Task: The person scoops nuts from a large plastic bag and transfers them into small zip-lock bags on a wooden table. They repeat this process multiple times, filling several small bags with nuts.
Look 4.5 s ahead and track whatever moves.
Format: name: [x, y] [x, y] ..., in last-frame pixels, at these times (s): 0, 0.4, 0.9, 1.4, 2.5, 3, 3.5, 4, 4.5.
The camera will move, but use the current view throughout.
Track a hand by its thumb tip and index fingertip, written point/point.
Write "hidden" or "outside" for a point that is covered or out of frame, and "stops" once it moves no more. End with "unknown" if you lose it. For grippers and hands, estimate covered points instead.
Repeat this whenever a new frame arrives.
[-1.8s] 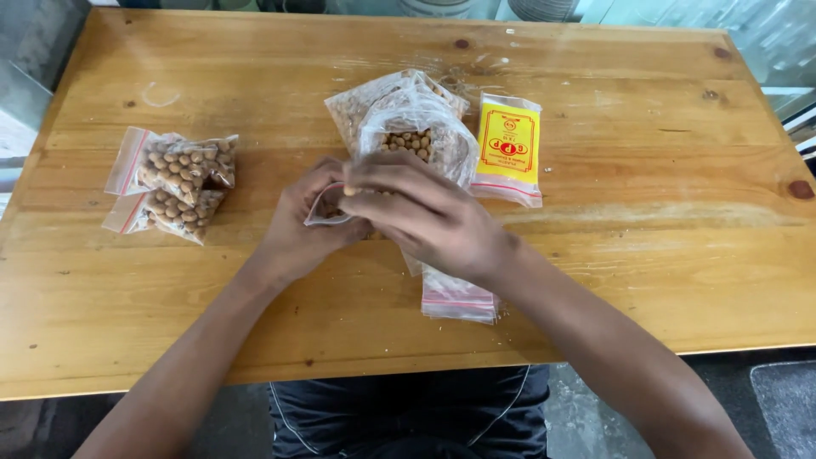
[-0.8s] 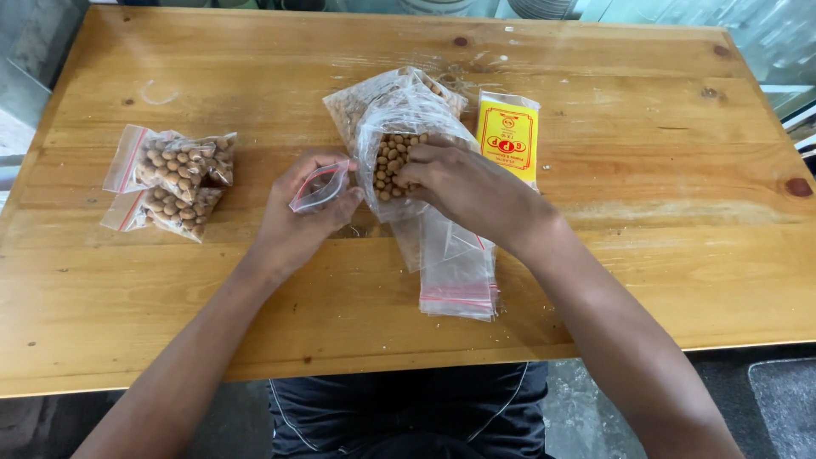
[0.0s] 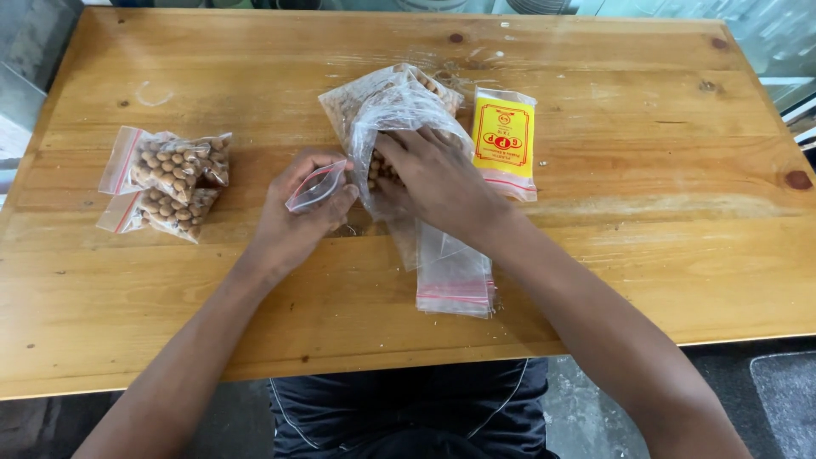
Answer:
left hand: [355, 193]/[351, 169] [354, 193]/[351, 167] [342, 187]/[343, 171] [347, 177]/[350, 159] [340, 178]/[342, 166] [338, 179]/[338, 163] [344, 178]/[347, 165] stops
right hand: [376, 181]/[373, 147] [384, 160]/[380, 138] [366, 192]/[376, 172] [377, 168]/[380, 140] [395, 159]/[380, 138] [438, 186]/[422, 161] [421, 176]/[392, 141] [379, 145]/[377, 135] [420, 170]/[388, 144]

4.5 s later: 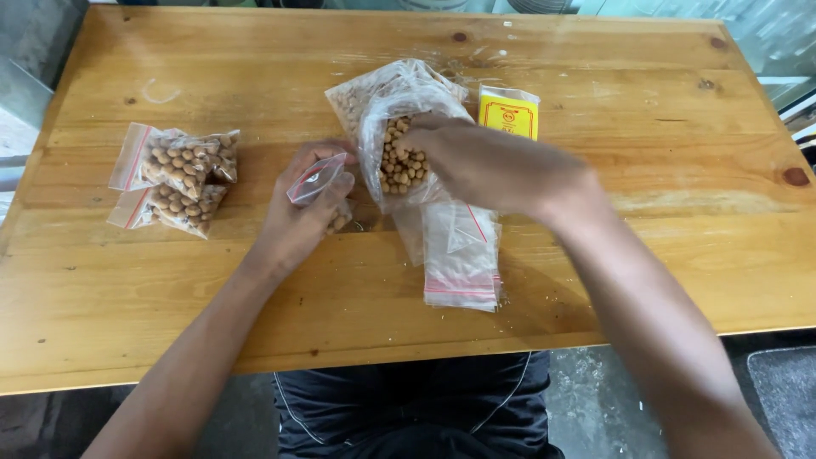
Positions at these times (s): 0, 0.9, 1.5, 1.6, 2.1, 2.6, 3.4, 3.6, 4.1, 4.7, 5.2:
large clear plastic bag of nuts: [400, 126] [403, 125] [405, 130] [406, 131] [405, 129] [402, 128] [401, 130] [410, 128] [407, 129] [414, 135] [413, 132]
left hand: [353, 173]/[356, 157] [347, 178]/[349, 164] [348, 174]/[349, 158] [348, 174]/[350, 160] [349, 174]/[349, 161] [347, 172]/[349, 161] [351, 169]/[353, 154] [350, 170]/[352, 155] [352, 175]/[355, 158] [354, 178]/[352, 169] [357, 192]/[339, 168]
right hand: [427, 163]/[395, 138] [389, 156]/[391, 166] [439, 191]/[415, 188] [436, 207]/[412, 205] [415, 208]/[401, 189] [384, 159]/[393, 157] [378, 145]/[388, 158] [377, 141]/[381, 139] [383, 121]/[386, 132] [457, 142]/[431, 136] [402, 194]/[388, 177]

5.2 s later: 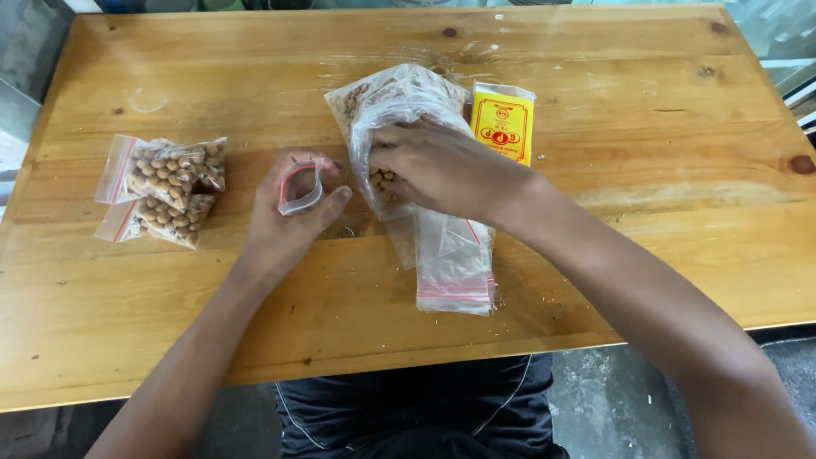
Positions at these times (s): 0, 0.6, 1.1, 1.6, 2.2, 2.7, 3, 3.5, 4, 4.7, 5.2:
left hand: [345, 192]/[327, 167] [353, 194]/[335, 162] [361, 201]/[334, 158] [355, 202]/[343, 154] [356, 197]/[337, 162] [353, 189]/[336, 157] [353, 190]/[339, 159] stops
right hand: [391, 192]/[376, 175] [378, 196]/[373, 178] [391, 170]/[399, 176] [307, 186]/[288, 169] [397, 179]/[390, 173] [412, 178]/[398, 173] [412, 170]/[402, 160] [421, 163]/[403, 156] [418, 166]/[394, 151] [404, 178]/[382, 168] [413, 162]/[393, 148]

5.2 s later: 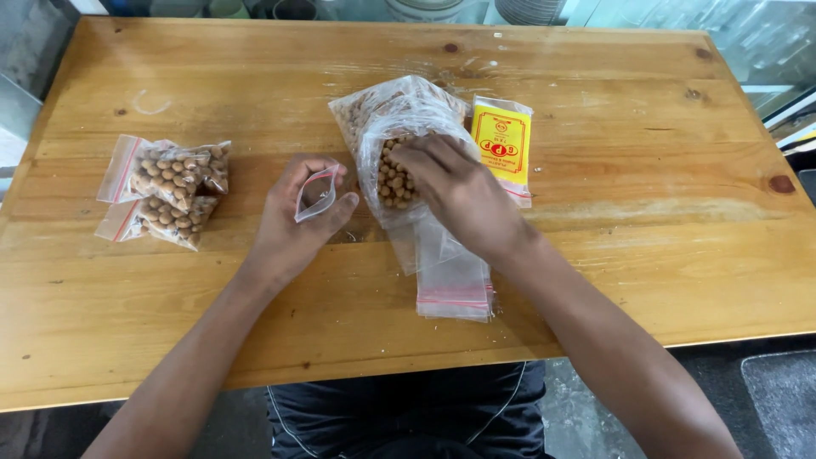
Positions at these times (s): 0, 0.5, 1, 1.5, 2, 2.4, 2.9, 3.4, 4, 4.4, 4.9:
small clear zip-lock bag with red seal: [316, 195] [315, 195] [314, 195] [294, 197] [330, 208] [321, 201] [319, 197] stops
left hand: [354, 197]/[341, 170] [352, 198]/[339, 171] [356, 209]/[333, 167] [341, 190]/[313, 173] [377, 226]/[357, 187] [364, 226]/[349, 183] [353, 202]/[342, 172] [344, 196]/[340, 170] stops
right hand: [411, 171]/[392, 157] [411, 172]/[402, 166] [409, 190]/[412, 177] [410, 184]/[414, 178] [352, 211]/[345, 185] [399, 173]/[415, 192] [380, 215]/[373, 181] [415, 171]/[409, 166] [458, 173]/[460, 173] [457, 204]/[458, 195] [430, 177]/[432, 172]

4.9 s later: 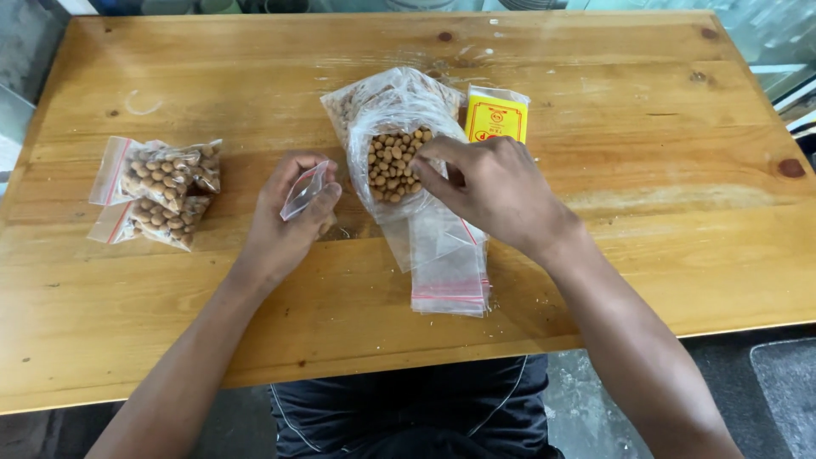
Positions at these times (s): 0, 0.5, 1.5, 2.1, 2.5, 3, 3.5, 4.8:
small clear zip-lock bag with red seal: [306, 193] [311, 192] [315, 194] [316, 194] [318, 192] [311, 192] [316, 196] [323, 143]
left hand: [334, 187]/[333, 168] [340, 191]/[338, 170] [343, 189]/[339, 171] [346, 186]/[342, 176] [346, 186]/[339, 168] [346, 190]/[335, 167] [361, 198]/[338, 177] [369, 160]/[349, 129]
right hand: [422, 171]/[425, 166] [396, 162]/[390, 146] [441, 155]/[409, 136] [479, 150]/[464, 161] [417, 149]/[412, 145] [408, 128]/[422, 136] [387, 185]/[380, 159] [406, 185]/[403, 171]

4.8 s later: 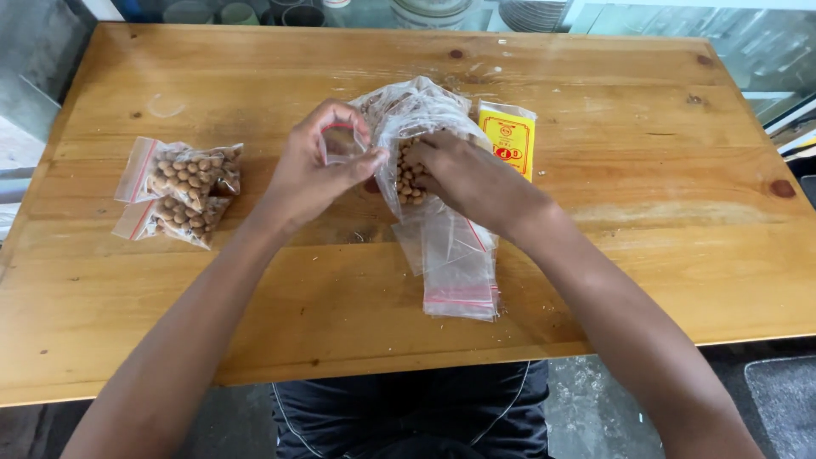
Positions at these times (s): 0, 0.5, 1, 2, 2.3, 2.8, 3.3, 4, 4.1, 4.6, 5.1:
small clear zip-lock bag with red seal: [342, 143] [341, 166] [320, 182] [343, 194] [346, 199] [352, 219] [378, 211] [384, 213] [384, 213] [361, 213] [340, 202]
left hand: [384, 160]/[366, 132] [374, 179]/[360, 139] [340, 151]/[342, 137] [377, 231]/[386, 189] [379, 233]/[392, 194] [369, 237]/[367, 199] [381, 271]/[395, 226] [382, 271]/[395, 250] [383, 271]/[394, 249] [375, 263]/[401, 220] [368, 236]/[385, 196]
right hand: [415, 187]/[413, 173] [430, 162]/[413, 153] [413, 176]/[412, 170] [391, 204]/[366, 175] [386, 217]/[357, 191] [385, 236]/[372, 229] [391, 221]/[390, 213] [390, 247]/[378, 236] [391, 240]/[378, 241] [398, 204]/[373, 212] [379, 184]/[356, 189]

